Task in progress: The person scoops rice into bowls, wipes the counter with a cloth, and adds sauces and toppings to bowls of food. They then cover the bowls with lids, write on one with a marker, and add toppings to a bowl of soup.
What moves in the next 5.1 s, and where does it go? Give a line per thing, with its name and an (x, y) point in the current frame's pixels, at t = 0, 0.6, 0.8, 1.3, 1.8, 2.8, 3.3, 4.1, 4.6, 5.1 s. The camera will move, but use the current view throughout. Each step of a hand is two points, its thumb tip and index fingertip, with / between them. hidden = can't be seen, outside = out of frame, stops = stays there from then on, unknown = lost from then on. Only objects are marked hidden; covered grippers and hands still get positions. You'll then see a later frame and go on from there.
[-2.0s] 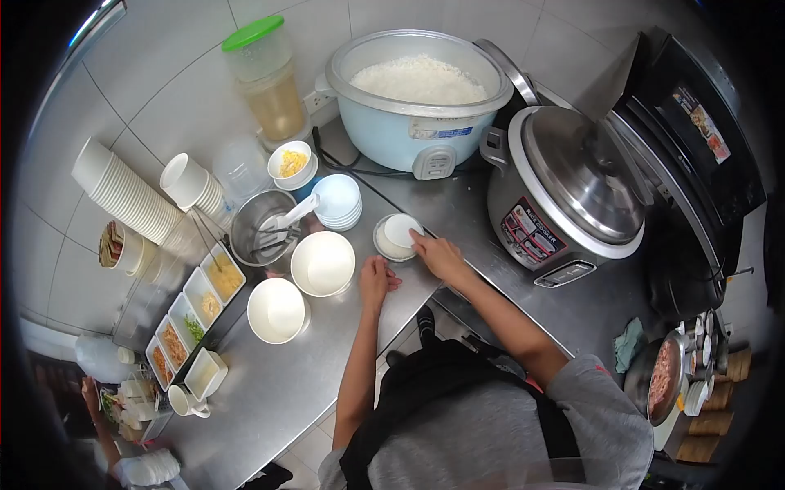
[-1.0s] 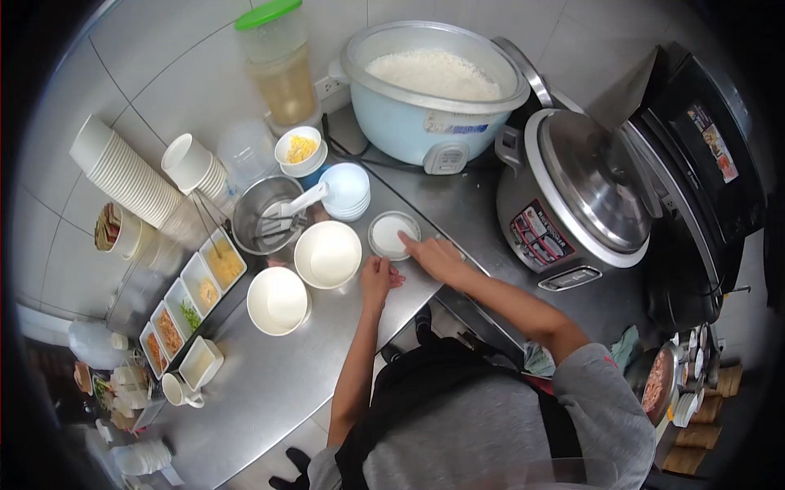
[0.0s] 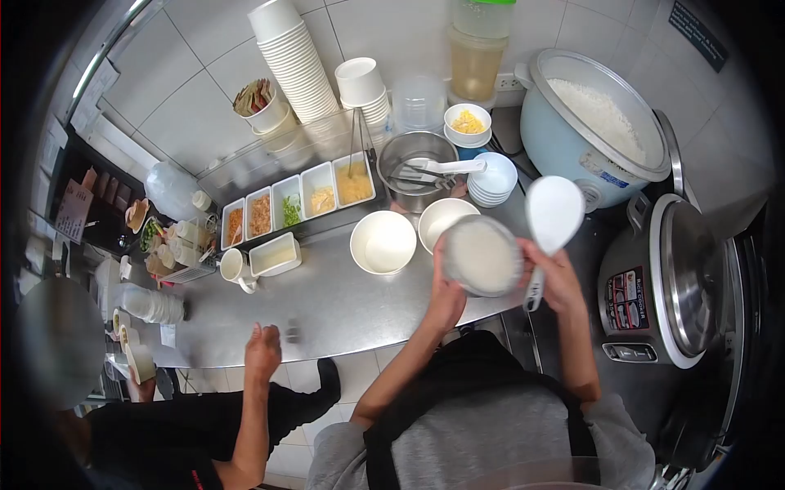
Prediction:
white plastic rice paddle: (552, 223) (513, 187) (494, 175) (358, 231) (353, 221) (413, 97) (494, 90) (413, 94) (410, 122) (554, 36)
small metal rice mould bowl: (481, 256) (389, 233) (385, 237) (296, 266) (298, 334) (408, 198) (487, 140) (394, 146) (373, 152) (499, 83)
left hand: (454, 274)/(451, 239) (397, 247)/(384, 225) (398, 256)/(390, 241) (287, 300)/(276, 264) (274, 362)/(282, 337) (357, 214)/(389, 177) (421, 133)/(417, 131) (349, 146)/(385, 126) (341, 147)/(353, 141) (462, 74)/(483, 66)
right hand: (530, 243)/(514, 247) (495, 208)/(473, 211) (478, 199)/(459, 202) (388, 245)/(387, 237) (386, 240)/(383, 226) (441, 136)/(437, 131) (517, 120)/(516, 113) (424, 113)/(434, 117) (433, 127)/(433, 126) (581, 53)/(575, 52)

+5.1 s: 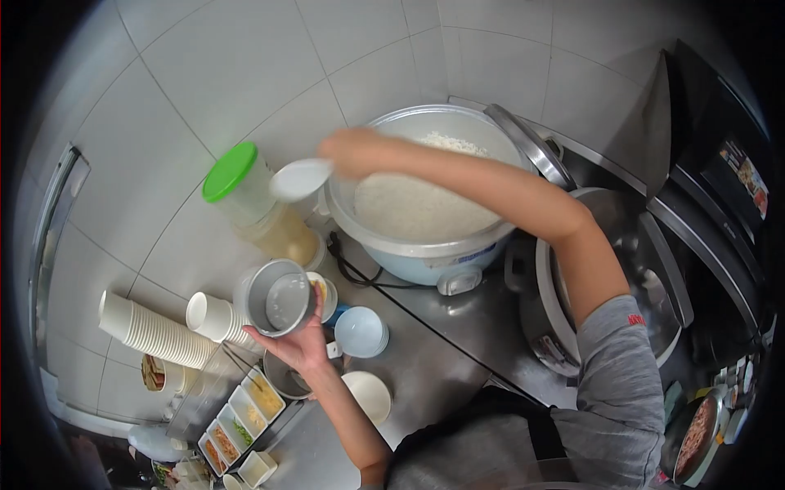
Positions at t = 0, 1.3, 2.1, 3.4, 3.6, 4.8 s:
white plastic rice paddle: (303, 178) (394, 214) (386, 154) (449, 227) (442, 201) (421, 206)
small metal rice mould bowl: (281, 298) (344, 305) (384, 170) (326, 222) (339, 220) (354, 207)
left hand: (242, 331)/(259, 287) (297, 333)/(320, 286) (344, 166)/(365, 151) (280, 248)/(310, 198) (292, 241)/(319, 201) (306, 221)/(336, 191)
right hand: (342, 168)/(337, 171) (407, 211)/(412, 208) (429, 150)/(409, 143) (456, 223)/(466, 216) (459, 190)/(472, 190) (433, 193)/(433, 193)

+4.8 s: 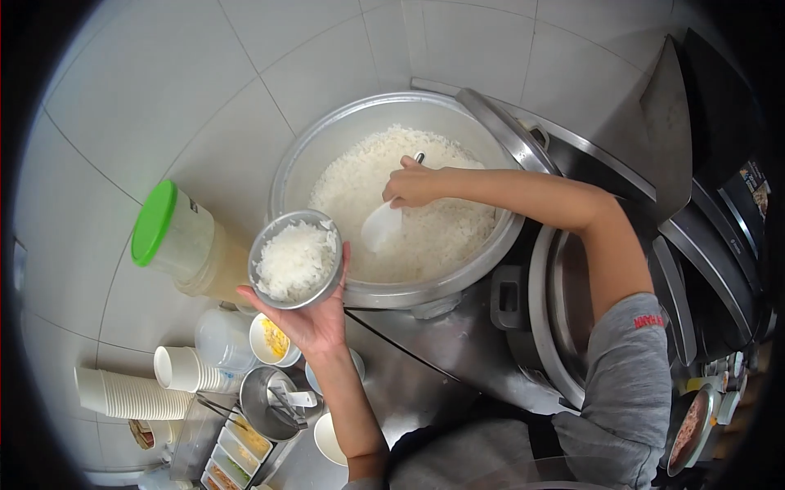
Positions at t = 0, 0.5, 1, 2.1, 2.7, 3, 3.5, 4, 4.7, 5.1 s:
white plastic rice paddle: (385, 223) (421, 248) (375, 164) (412, 191) (445, 241) (376, 143) (337, 258) (484, 55) (505, 81) (359, 113)
small metal rice mould bowl: (296, 260) (294, 267) (335, 244) (319, 243) (307, 247) (332, 237) (335, 365) (401, 384) stops
steel lid of blue rice cooker: (505, 130) (505, 130) (505, 130) (505, 130) (505, 130) (505, 130) (505, 130) (505, 130) (501, 120) (401, 164)
left hand: (238, 293)/(271, 239) (231, 301)/(268, 245) (270, 263)/(303, 219) (255, 266)/(294, 220) (246, 272)/(278, 226) (279, 252)/(304, 211) (284, 391)/(304, 335) (373, 394)/(386, 371) outside outside
right hand: (398, 207)/(398, 205) (436, 240)/(444, 234) (410, 164)/(419, 170) (427, 178)/(424, 177) (456, 224)/(471, 215) (411, 148)/(418, 157) (418, 283)/(381, 273) (492, 83)/(501, 77) (513, 103)/(503, 90) (395, 102)/(368, 101)

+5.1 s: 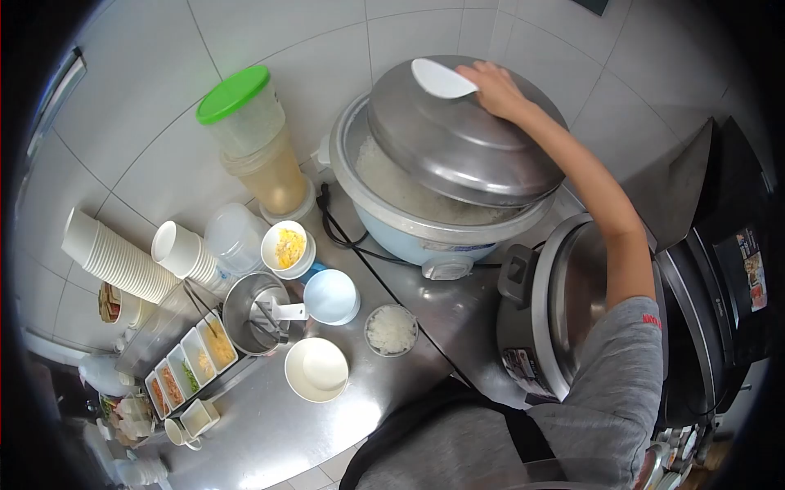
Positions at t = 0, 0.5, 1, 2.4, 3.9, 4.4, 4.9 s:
white plastic rice paddle: (446, 81) (416, 103) (321, 335) (389, 328) (395, 320) (389, 336) (389, 348)
small metal rice mould bowl: (391, 331) (391, 331) (391, 331) (387, 334) (378, 355) stops
steel lid of blue rice cooker: (466, 131) (444, 147) (448, 141) stops
left hand: (221, 448)/(201, 450) (214, 463)/(194, 467) (363, 391)/(351, 362) (372, 343)/(364, 334) (373, 367)/(380, 375) (372, 363)/(379, 369) (366, 374)/(358, 361)
right hand: (478, 84)/(457, 74) (452, 104)/(428, 97) (360, 344)/(332, 308) (411, 342)/(398, 330) (416, 341)/(406, 326) (413, 354)/(403, 340) (423, 354)/(406, 339)

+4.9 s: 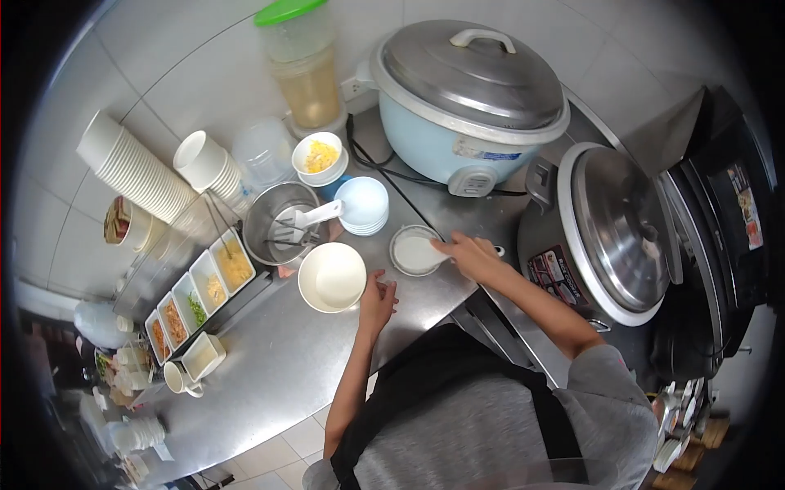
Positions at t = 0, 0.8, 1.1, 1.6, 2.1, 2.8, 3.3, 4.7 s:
white plastic rice paddle: (421, 251) (370, 275) (372, 288) (382, 253) (312, 290) (305, 270) (256, 336) (252, 232)
small metal rice mould bowl: (416, 250) (416, 250) (416, 250) (416, 250) (291, 355) (278, 313) (218, 381) (259, 290)
white paper bowl: (332, 277) (279, 320) (271, 319) stops
left hand: (394, 284)/(385, 273) (310, 336)/(303, 321) (330, 335)/(324, 320) (355, 300)/(359, 301) (260, 372)/(270, 332) (299, 319)/(287, 316) (234, 397)/(212, 377) (229, 318)/(243, 284)
right hand: (456, 256)/(438, 242) (405, 281)/(383, 268) (400, 288)/(382, 279) (395, 264)/(397, 260) (338, 302)/(325, 299) (330, 282)/(317, 282) (286, 323)/(284, 312) (281, 214)/(280, 206)

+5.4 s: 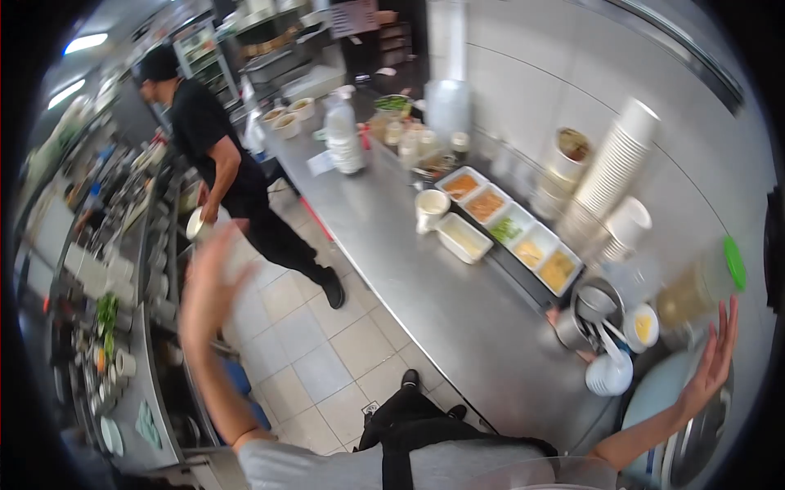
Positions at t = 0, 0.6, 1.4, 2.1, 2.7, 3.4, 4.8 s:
light green cloth: hidden (275, 118) (303, 139) (262, 160) (568, 473) (605, 468) (229, 485)
left hand: (250, 267)/(239, 227) (261, 366)/(254, 366) (240, 219)/(232, 224) (232, 201)/(264, 186) (365, 277)/(370, 279) (453, 356)/(452, 353) (336, 436)/(345, 437)
right hand: (717, 335)/(731, 304) (288, 199)/(290, 180) (305, 138)/(309, 139) (260, 164)/(265, 154) (581, 488)/(584, 479) (600, 454)/(608, 454) outside

